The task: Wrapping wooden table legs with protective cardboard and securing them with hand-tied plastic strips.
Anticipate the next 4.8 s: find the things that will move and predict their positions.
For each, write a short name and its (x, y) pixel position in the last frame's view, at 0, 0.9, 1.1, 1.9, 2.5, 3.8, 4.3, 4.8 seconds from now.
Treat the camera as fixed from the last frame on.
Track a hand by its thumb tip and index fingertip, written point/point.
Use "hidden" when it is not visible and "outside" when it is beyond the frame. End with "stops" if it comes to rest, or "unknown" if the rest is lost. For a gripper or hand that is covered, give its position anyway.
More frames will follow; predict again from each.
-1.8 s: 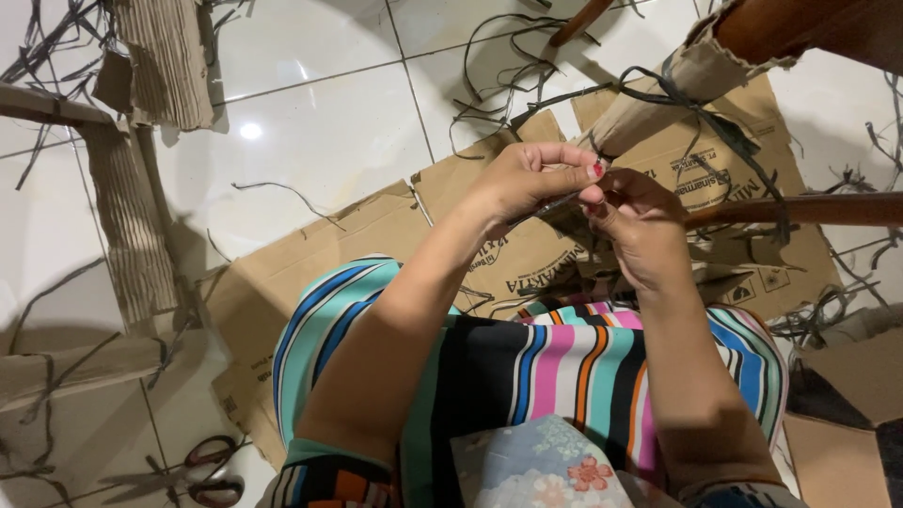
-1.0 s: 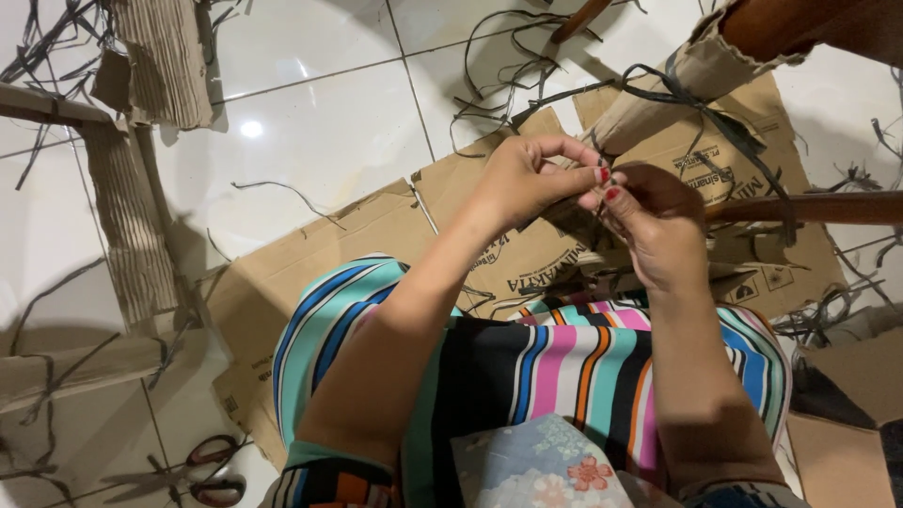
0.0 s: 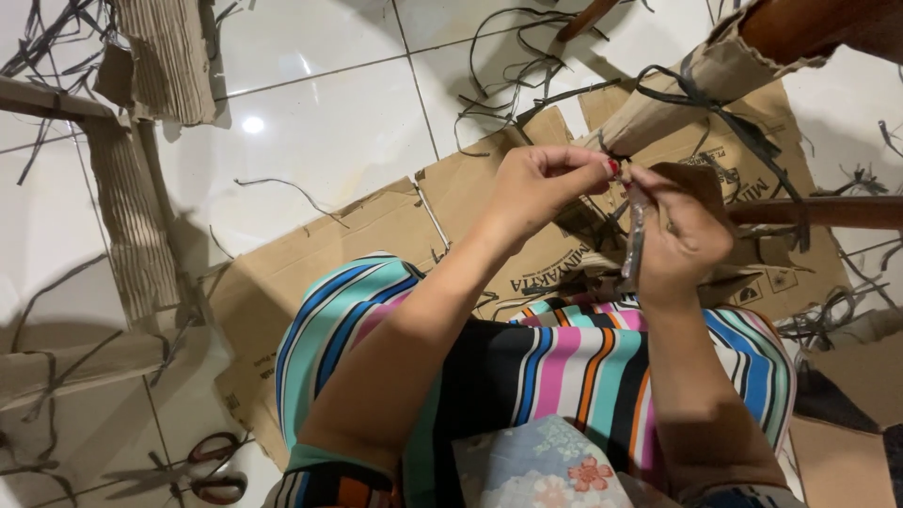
left hand: (608, 173)/(609, 165) (615, 188)/(608, 165) (608, 189)/(612, 175) (609, 186)/(604, 161) (616, 184)/(611, 178) (569, 202)/(541, 189) (559, 360)/(573, 339) (564, 341)/(560, 312)
right hand: (626, 181)/(633, 179) (624, 185)/(637, 185) (641, 187)/(664, 171) (627, 183)/(636, 174) (625, 190)/(640, 194) (601, 239)/(606, 221) (599, 286)/(597, 275) (584, 244)/(586, 238)

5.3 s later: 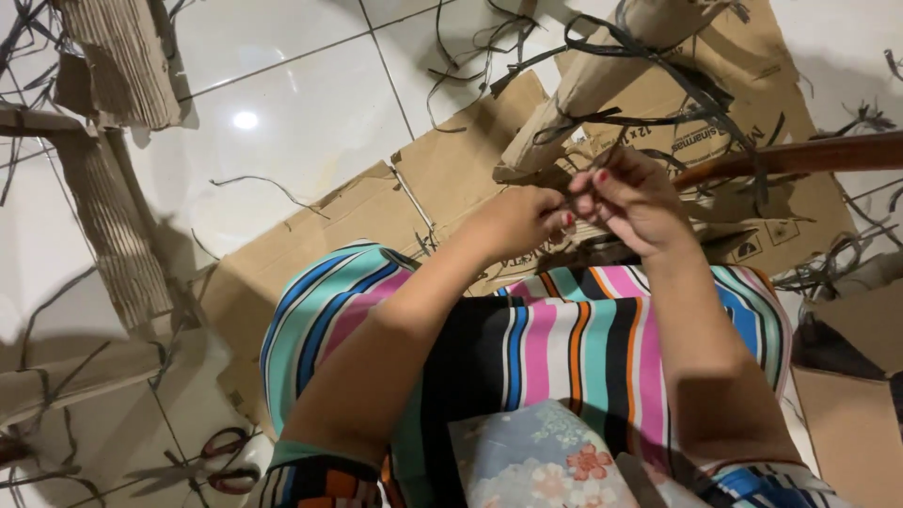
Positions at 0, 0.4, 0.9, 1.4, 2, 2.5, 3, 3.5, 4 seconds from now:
black plastic strip: (581, 183) (579, 201) (557, 214) (540, 239) (565, 196) (548, 234) (541, 166) (528, 105) (505, 171)
left hand: (562, 217)/(559, 223) (533, 227)/(523, 238) (503, 271)/(505, 264) (504, 253)/(503, 240) (563, 206)/(557, 218) (499, 225)/(498, 218) (482, 166)/(476, 141) (508, 100)/(507, 99) (503, 173)/(501, 178)
right hand: (597, 170)/(599, 172) (640, 138)/(636, 145) (592, 201)/(602, 188) (551, 209)/(569, 196) (569, 192)/(551, 171) (625, 228)/(632, 236) (643, 131)/(646, 134) (590, 119)/(584, 126) (560, 141)/(558, 138)

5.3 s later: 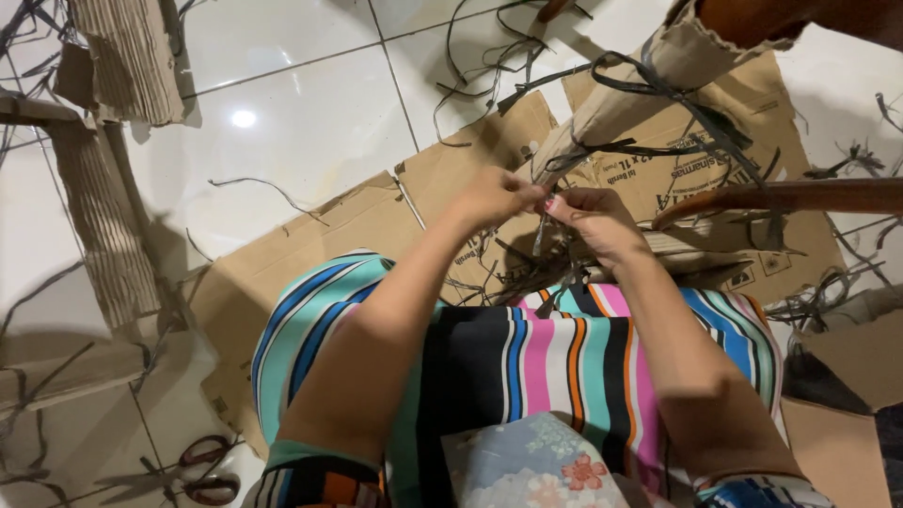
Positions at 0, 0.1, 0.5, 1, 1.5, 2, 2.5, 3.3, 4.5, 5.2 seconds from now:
black plastic strip: (543, 212) (543, 207) (543, 201) (537, 189) (541, 193) (544, 198) (540, 209) (525, 205) (546, 167) (548, 164)
left hand: (541, 194)/(534, 203) (550, 201)/(538, 212) (544, 204)/(536, 200) (542, 208)/(535, 207) (550, 209)/(536, 209) (548, 215)/(539, 211) (532, 219)/(534, 220) (500, 193)/(506, 199) (524, 168)/(526, 170) (520, 167)/(523, 179)
right hand: (543, 202)/(549, 208) (545, 213)/(552, 207) (558, 244)/(557, 233) (542, 191)/(569, 182) (547, 196)/(553, 184) (549, 203)/(553, 196) (556, 221)/(560, 213) (541, 224)/(545, 232) (563, 184)/(585, 194) (564, 168)/(570, 175)

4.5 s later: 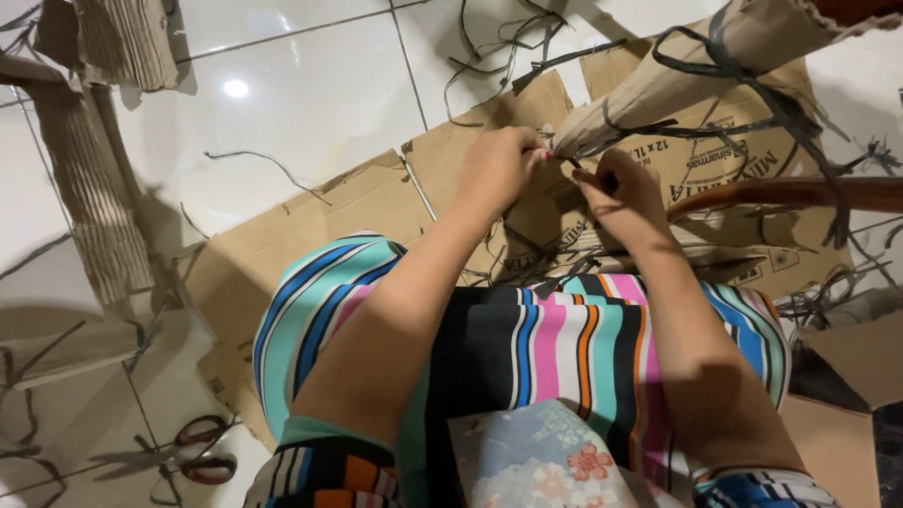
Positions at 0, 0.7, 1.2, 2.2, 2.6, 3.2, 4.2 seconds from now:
black plastic strip: (562, 157) (563, 153) (559, 175) (556, 197) (560, 188) (567, 173) (561, 179)
left hand: (539, 157)/(541, 159) (535, 156)/(537, 168) (555, 186)/(554, 182) (548, 190)/(545, 191) (559, 173)/(555, 172) (564, 173)/(551, 183) (558, 176)/(544, 184)
right hand: (577, 176)/(599, 186) (578, 158)/(584, 166) (579, 178)/(584, 171) (557, 179)/(568, 177) (557, 188)/(567, 180) (563, 189)/(575, 187) (580, 177)/(601, 159)

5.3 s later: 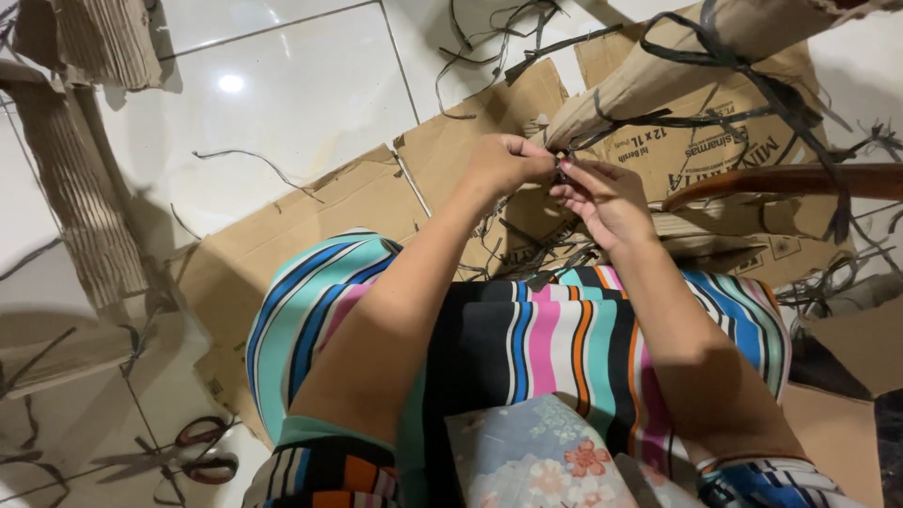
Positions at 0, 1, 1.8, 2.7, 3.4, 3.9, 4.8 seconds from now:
black plastic strip: (559, 167) (555, 160) (555, 166) (555, 149) (553, 145) (554, 157) (554, 157)
left hand: (555, 165)/(546, 161) (539, 172)/(543, 163) (549, 178)/(543, 168) (530, 159)/(526, 150) (520, 147)/(518, 140) (534, 350)/(533, 331) (534, 355)/(539, 357)
right hand: (564, 166)/(572, 165) (567, 172)/(576, 155) (563, 175)/(573, 159) (572, 153)/(594, 134) (579, 140)/(596, 124) (552, 236)/(549, 221) (580, 253)/(568, 248)

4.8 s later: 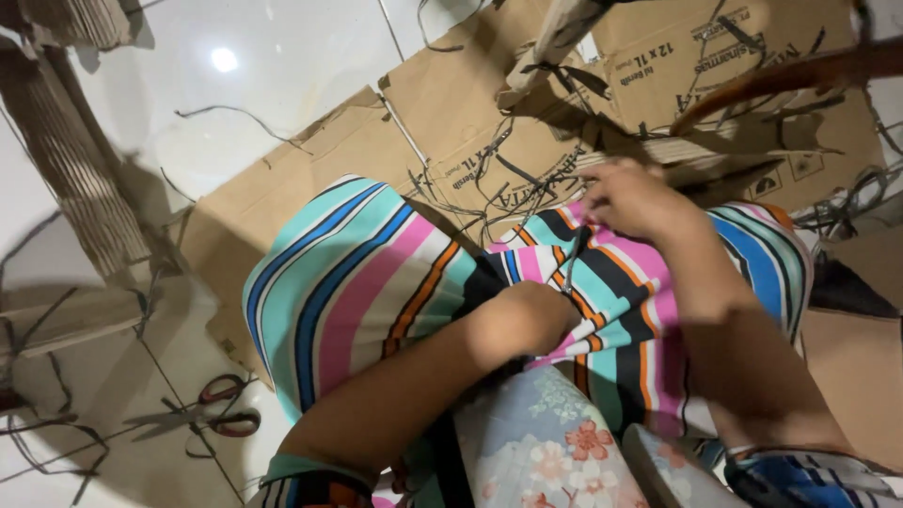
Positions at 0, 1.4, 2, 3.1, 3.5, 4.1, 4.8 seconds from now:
wooden table with curved legs: (783, 78) outside outside outside outside outside outside
folded corrugated cardboard piece: (684, 172) (684, 172) (684, 172) (684, 172) (684, 172) (654, 192) (605, 197)
left hand: (553, 331)/(559, 332) (632, 220)/(586, 127) (619, 195)/(568, 84) (474, 115)/outside (503, 162)/(490, 99) (545, 328)/(558, 311) (613, 243)/(604, 205)
right hand: (598, 219)/(584, 214) (775, 114)/(757, 146) (725, 130)/(725, 149) (553, 174)/(575, 185) (614, 190)/(615, 172) (617, 224)/(624, 205) (659, 208)/(679, 214)

